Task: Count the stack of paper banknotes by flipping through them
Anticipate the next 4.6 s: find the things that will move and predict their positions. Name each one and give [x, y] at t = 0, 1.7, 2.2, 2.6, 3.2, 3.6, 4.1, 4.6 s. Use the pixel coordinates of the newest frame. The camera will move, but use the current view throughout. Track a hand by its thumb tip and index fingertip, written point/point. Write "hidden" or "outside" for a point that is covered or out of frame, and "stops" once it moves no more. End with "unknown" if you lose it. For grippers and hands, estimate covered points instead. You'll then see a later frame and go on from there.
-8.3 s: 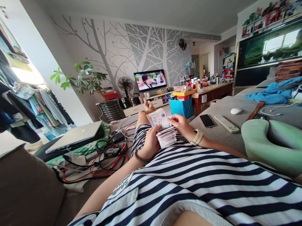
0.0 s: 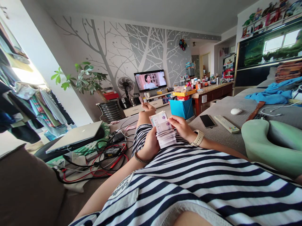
left hand: [162, 125]/[165, 123] [157, 124]/[159, 119] [160, 125]/[162, 121] [160, 125]/[162, 121] [161, 125]/[162, 120] [160, 125]/[163, 121] [161, 124]/[165, 124] [162, 126]/[164, 126]

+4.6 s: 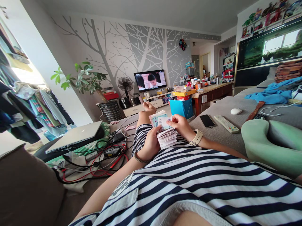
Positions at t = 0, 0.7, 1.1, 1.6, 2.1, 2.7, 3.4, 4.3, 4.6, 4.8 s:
left hand: [162, 126]/[164, 126] [161, 124]/[165, 122] [161, 125]/[165, 121] [160, 125]/[165, 121] [160, 124]/[164, 122] [159, 124]/[164, 123] [160, 124]/[165, 122] [160, 125]/[164, 120] stops

